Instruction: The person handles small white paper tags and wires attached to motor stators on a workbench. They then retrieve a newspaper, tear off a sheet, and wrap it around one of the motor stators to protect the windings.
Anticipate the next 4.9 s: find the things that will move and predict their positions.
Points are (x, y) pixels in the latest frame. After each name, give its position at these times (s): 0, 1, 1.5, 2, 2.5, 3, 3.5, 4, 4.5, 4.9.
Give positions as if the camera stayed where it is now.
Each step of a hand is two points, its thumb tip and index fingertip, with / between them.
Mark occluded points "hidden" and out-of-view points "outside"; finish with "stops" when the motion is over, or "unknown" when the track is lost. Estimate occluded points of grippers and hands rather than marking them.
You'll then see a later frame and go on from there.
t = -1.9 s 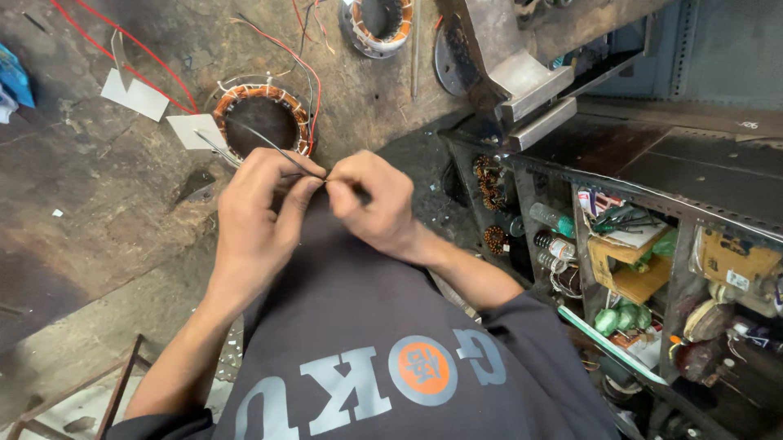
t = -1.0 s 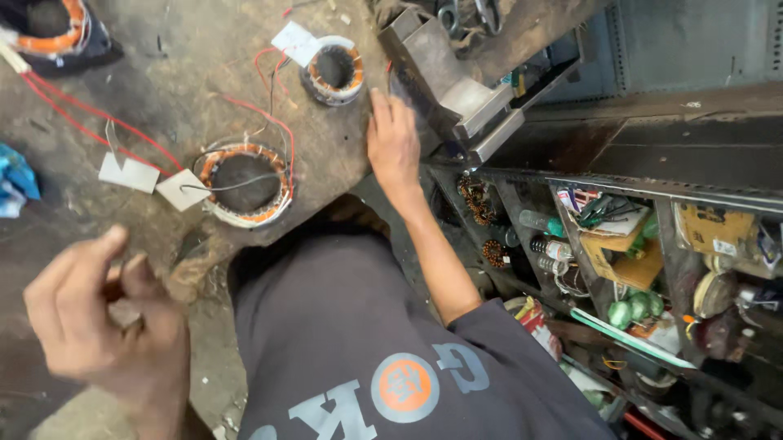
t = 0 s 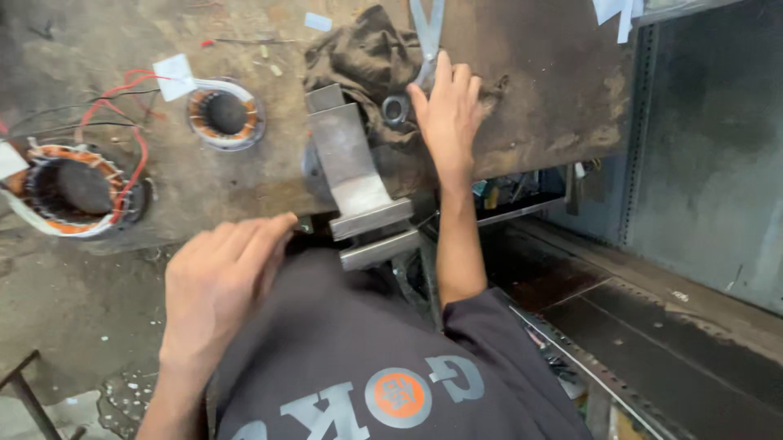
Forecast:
large black-handled scissors: (426, 64) (539, 144) (513, 379) (527, 404) hidden hidden hidden hidden hidden hidden
black stator lead wire: (61, 112) (61, 112) (61, 112) (61, 112) (61, 112) (61, 112) (61, 112) (61, 112) (63, 111) (43, 108)
white paper tag: (9, 160) (9, 160) (9, 160) (9, 160) (9, 160) (9, 160) (9, 160) (9, 160) (41, 152) (46, 121)
left hand: (273, 244)/(275, 225) (330, 282)/(326, 289) (362, 367)/(358, 367) (438, 436)/(435, 421) (486, 406)/(480, 399) (448, 339)/(437, 340) (334, 312)/(327, 308) (135, 301)/(139, 291) (12, 167)/outside unknown
right hand: (421, 89)/(445, 63) (558, 127)/(585, 101) (518, 374)/(530, 358) (511, 394)/(519, 393) (559, 341)/(559, 344) (436, 413)/(446, 410) (263, 362)/(249, 350) (135, 218)/(149, 183) (158, 175)/(169, 154) (162, 192)/(175, 165)

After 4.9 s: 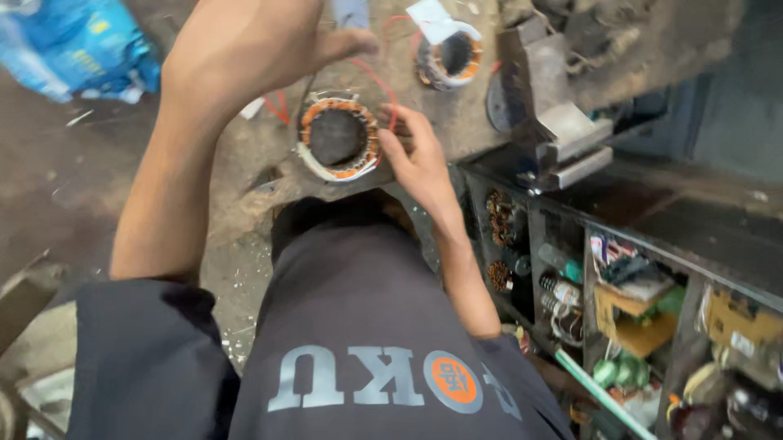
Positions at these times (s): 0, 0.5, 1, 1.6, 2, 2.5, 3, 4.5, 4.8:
black stator lead wire: (321, 62) (305, 59) hidden hidden hidden hidden hidden hidden hidden
white paper tag: (315, 70) (333, 24) stops
folded white paper tag: (252, 108) (236, 73) (236, 98) (255, 151) hidden hidden hidden hidden hidden
right hand: (383, 138)/(386, 112) (422, 120)/(419, 108) (473, 50)/(478, 18) (478, 146)/(474, 134) (454, 207)/(452, 194) (476, 286)/(478, 277) (536, 380)/(535, 375) outside outside

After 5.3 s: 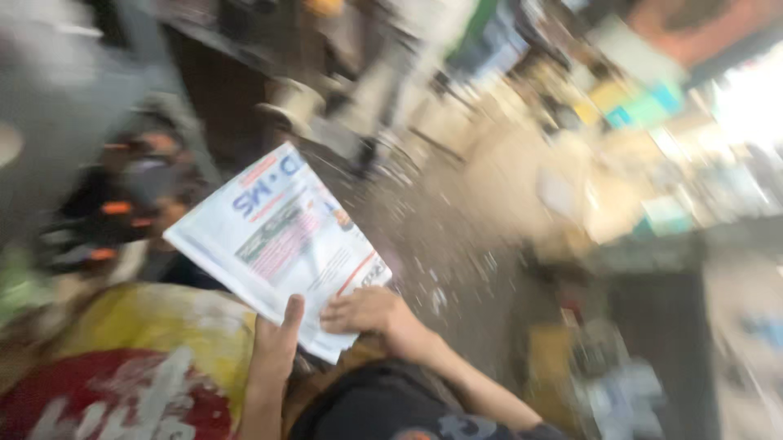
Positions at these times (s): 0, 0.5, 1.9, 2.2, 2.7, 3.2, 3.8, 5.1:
Hindi newspaper: (281, 244) (595, 303) outside outside outside outside outside outside
left hand: (296, 296)/(294, 277) (579, 304)/(568, 307) outside outside outside (724, 306)/(704, 302) (768, 306)/(757, 298) outside
right hand: (347, 332)/(324, 320) (661, 370)/(659, 362) outside outside outside outside outside outside

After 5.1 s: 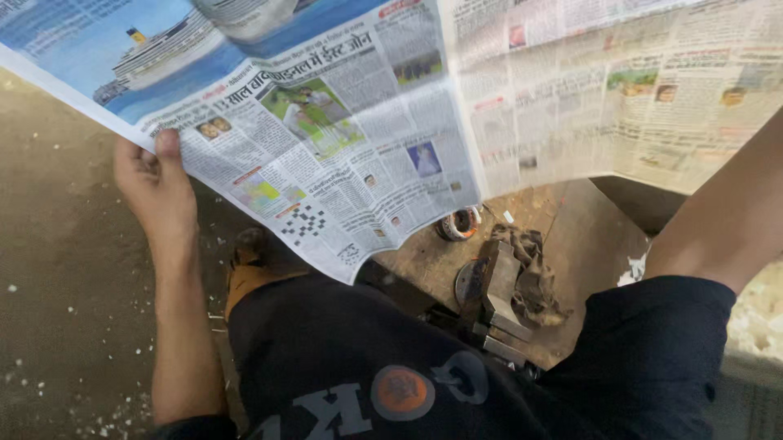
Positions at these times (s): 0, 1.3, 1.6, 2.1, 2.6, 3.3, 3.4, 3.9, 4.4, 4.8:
Hindi newspaper: (440, 110) (410, 142) (406, 145) (383, 145) (388, 145) (417, 146) (423, 147) (404, 139) (386, 142) (415, 136)
folded newspaper section: hidden hidden hidden hidden hidden hidden hidden hidden (277, 176) (254, 195)
left hand: (166, 132)/(155, 115) (263, 148)/(252, 140) (280, 148)/(265, 137) (260, 145)/(248, 123) (258, 142)/(244, 140) (239, 144)/(231, 135) (240, 142)/(236, 136) (230, 156)/(229, 147) (206, 207)/(209, 189) (190, 227)/(191, 213)
right hand: outside (295, 202)/(302, 154) (280, 167)/(287, 148) (297, 151)/(293, 150) (284, 146)/(281, 136) (622, 152)/(618, 151) (635, 156)/(630, 155) (563, 110)/(566, 109) (422, 69)/(408, 72) (318, 136)/(311, 103)

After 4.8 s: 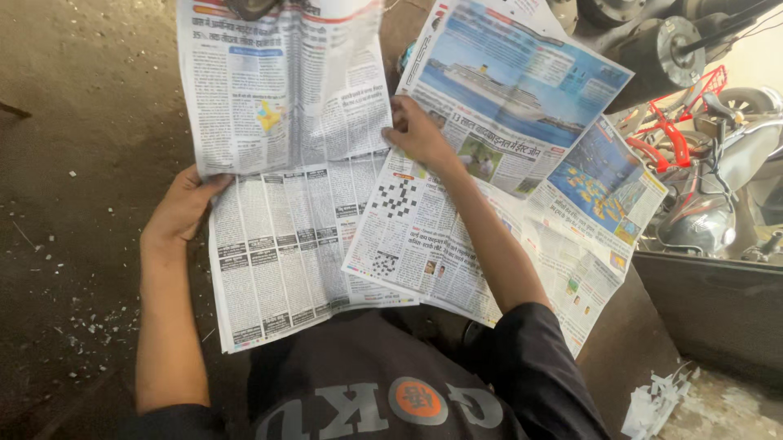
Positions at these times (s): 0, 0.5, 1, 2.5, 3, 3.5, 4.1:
Hindi newspaper: (477, 171) (502, 188) (505, 177) (494, 192) (476, 177) stops
folded newspaper section: (300, 171) (284, 258) (251, 224) (349, 28) stops
left hand: (229, 180)/(235, 166) (208, 202)/(222, 193) (227, 240)/(229, 217) (329, 64)/(328, 30) (387, 120)/(385, 104) (393, 118)/(395, 122) (427, 103)/(433, 86)
right hand: (382, 137)/(388, 103) (381, 215)/(377, 214) (376, 212)/(369, 163) (383, 203)/(432, 174) (393, 179)/(409, 162) (389, 155)/(406, 134) (454, 177)/(446, 175)

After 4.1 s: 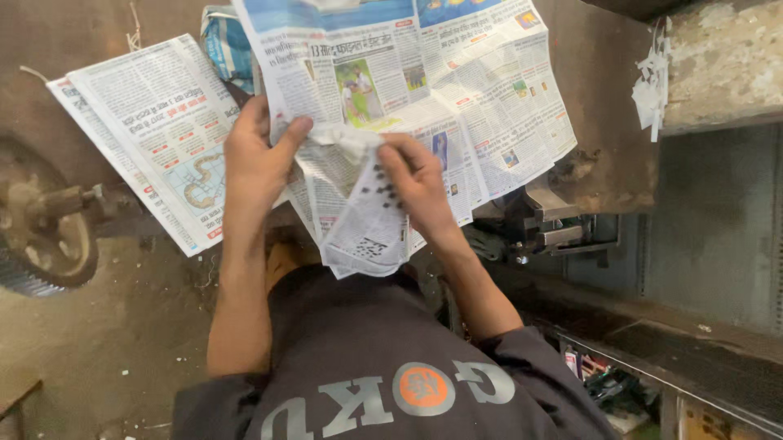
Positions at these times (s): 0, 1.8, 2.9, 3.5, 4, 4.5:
Hindi newspaper: (404, 122) (490, 105) (497, 112) (539, 77) (537, 99) (540, 109)
single newspaper sheet: hidden (580, 112) (586, 123) (587, 107) (566, 140) (568, 127)
right hand: (387, 146)/(377, 146) (657, 28)/(670, 24) (674, 49)/(674, 47) (680, 44)/(679, 42) (634, 112)/(630, 113) (628, 134)/(621, 135)

